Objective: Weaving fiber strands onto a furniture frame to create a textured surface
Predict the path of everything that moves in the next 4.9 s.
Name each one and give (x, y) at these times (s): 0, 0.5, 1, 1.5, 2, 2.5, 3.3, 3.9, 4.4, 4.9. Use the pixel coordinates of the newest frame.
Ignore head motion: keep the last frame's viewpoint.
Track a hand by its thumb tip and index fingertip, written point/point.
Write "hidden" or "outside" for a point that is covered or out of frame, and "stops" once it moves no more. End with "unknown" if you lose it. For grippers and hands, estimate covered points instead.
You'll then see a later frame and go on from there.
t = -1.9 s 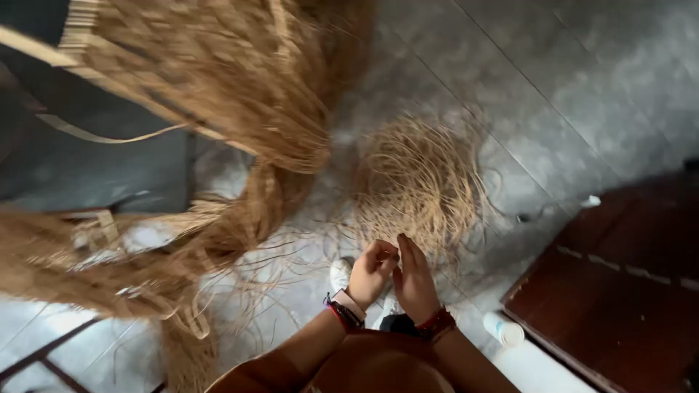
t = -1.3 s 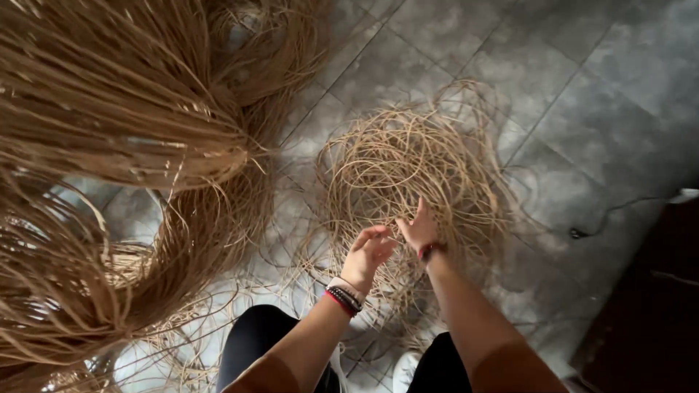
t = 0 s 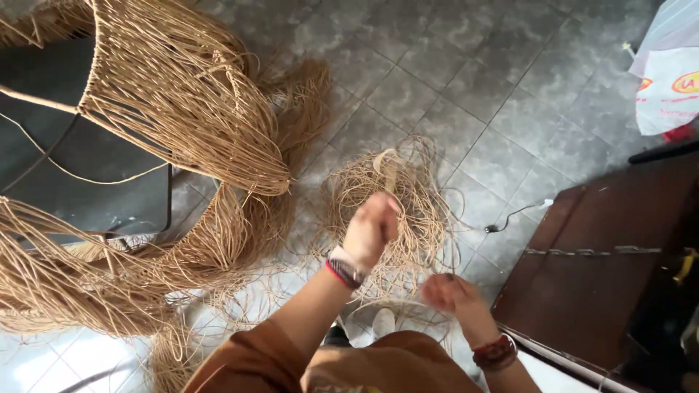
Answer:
tan fiber strand: (400, 218) (435, 256) (463, 242) (451, 190) (489, 219) (470, 243) (422, 252) (400, 275) (392, 264) (409, 256)
left hand: (383, 203)/(396, 214) (416, 239)/(431, 218) (428, 291)/(437, 275) (383, 307)/(386, 302) (390, 312)/(383, 307) (412, 274)/(410, 272) (419, 296)/(415, 313) (380, 229)/(410, 230) (338, 205)/(353, 224) (255, 250)/(206, 240)
right hand: (445, 276)/(429, 280) (453, 284)/(430, 286) (454, 265)/(429, 270) (477, 250)/(449, 251) (490, 247)/(461, 239) (464, 253)/(434, 240) (434, 251)/(408, 247) (420, 319)/(397, 326) (455, 301)/(437, 299) (446, 265)/(441, 269)

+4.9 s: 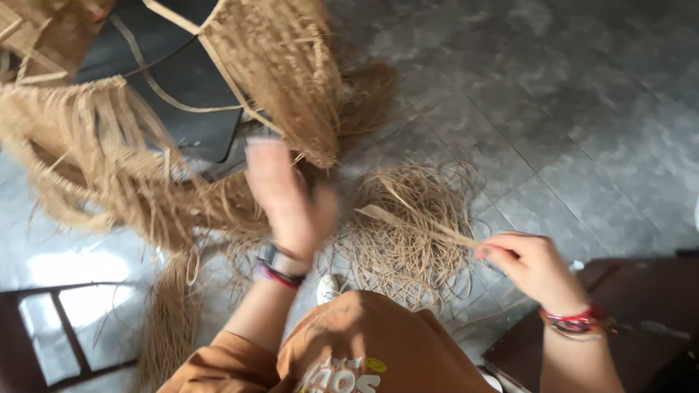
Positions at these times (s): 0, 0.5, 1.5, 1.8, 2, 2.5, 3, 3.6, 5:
tan fiber strand: (450, 235) (339, 207) (194, 155) (203, 116) (180, 113) (181, 96) (182, 92) (167, 74) (186, 80)
left hand: (324, 176)/(294, 147) (227, 249)/(228, 245) (146, 225)/(147, 218) (201, 134)/(183, 109) (162, 184)/(150, 180) (147, 137)/(147, 131) (155, 132)/(149, 126) (186, 97)/(157, 75) (206, 105)/(216, 101)
right hand: (484, 251)/(477, 254) (446, 191)/(438, 193) (237, 113)/(245, 121) (203, 104)/(209, 107) (210, 57)/(223, 62) (214, 62)/(215, 67) (218, 60)/(223, 67) (166, 63)/(163, 62) (183, 75)/(183, 76)

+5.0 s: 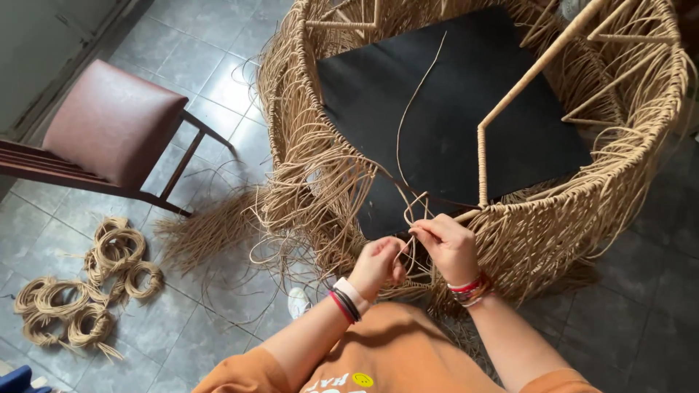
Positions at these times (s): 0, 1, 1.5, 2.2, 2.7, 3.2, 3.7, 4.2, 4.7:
tan fiber strand: (412, 218) (403, 217) (402, 214) (403, 210) (398, 206) (396, 205) (391, 205) (401, 203) (410, 196)
left hand: (400, 244)/(411, 249) (410, 251)/(401, 235) (404, 284)/(400, 288) (403, 273)/(404, 277) (412, 267)/(413, 265) (391, 282)/(381, 284) (390, 244)/(396, 250) (374, 180)/(385, 211) (404, 112)/(396, 146)
right hand: (414, 226)/(412, 225) (407, 220)/(401, 219) (409, 222)/(401, 216) (405, 227)/(398, 212) (404, 223)/(393, 210) (399, 221)/(389, 212) (396, 221)/(387, 212) (406, 224)/(405, 215) (420, 224)/(406, 227)

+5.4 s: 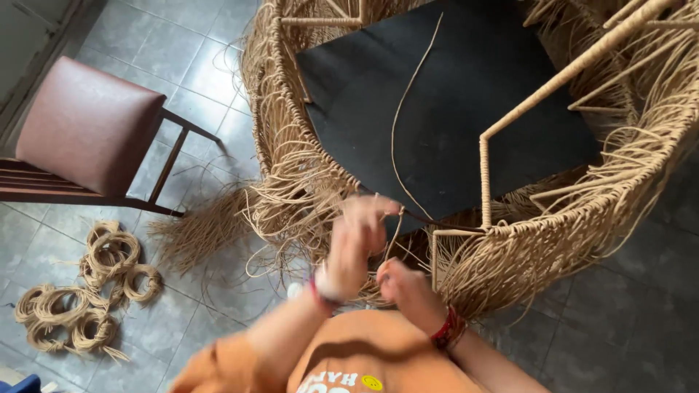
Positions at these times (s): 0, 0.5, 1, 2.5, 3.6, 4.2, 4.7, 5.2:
tan fiber strand: (393, 238) (382, 220) (316, 242) hidden hidden hidden hidden hidden
left hand: (371, 220)/(396, 224) (381, 244)/(385, 264) (264, 265)/(271, 265) outside outside outside outside outside
right hand: (392, 281)/(383, 284) (404, 216)/(405, 205) (369, 193)/(366, 178) outside outside/(424, 389) outside outside outside

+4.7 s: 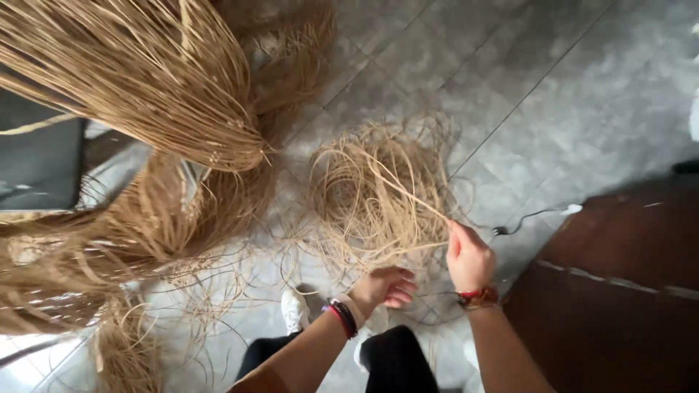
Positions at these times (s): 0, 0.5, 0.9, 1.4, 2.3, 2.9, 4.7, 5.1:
tan fiber strand: (426, 205) (519, 340) (423, 326) outside (572, 276) (508, 192) (557, 227) (539, 198)
left hand: (405, 274)/(416, 278) (443, 234)/(458, 242) (435, 388)/(432, 382) (426, 290)/(472, 326) (487, 192)/(517, 213) (473, 313)/(479, 317) (534, 289)/(524, 377) (517, 241)/(533, 217)
right hand: (453, 233)/(449, 228) outside (481, 366)/(442, 357) outside (566, 335)/(552, 363) (586, 155)/(546, 167) (557, 321)/(500, 299) (509, 242)/(496, 252)

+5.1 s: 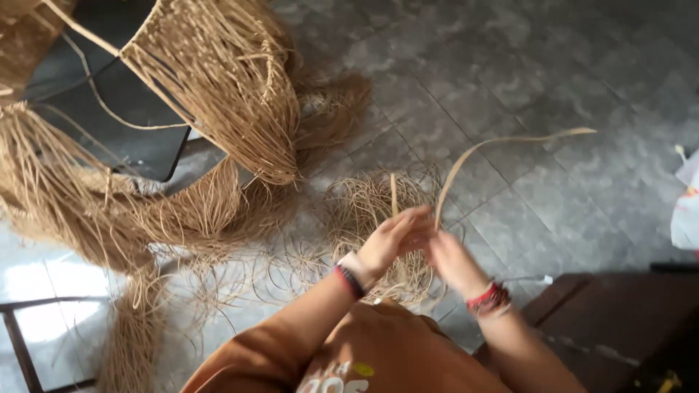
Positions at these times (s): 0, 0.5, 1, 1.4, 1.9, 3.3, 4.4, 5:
tan fiber strand: (439, 207) (438, 211) (418, 239) (421, 242) (410, 238) (182, 265) (101, 132) (99, 127)
left hand: (411, 217)/(429, 213) (424, 235)/(435, 242) (398, 205)/(414, 191) (374, 189)/(391, 200) (344, 248)/(336, 280) (159, 270)/(145, 237) (78, 158)/(77, 154) (42, 156)/(48, 157)
right hand: (428, 237)/(420, 243) (443, 188)/(428, 190) (437, 241)/(437, 260) (450, 250)/(434, 246) (473, 224)/(464, 228) (171, 247)/(176, 250) (130, 111)/(136, 117) (149, 100)/(162, 103)

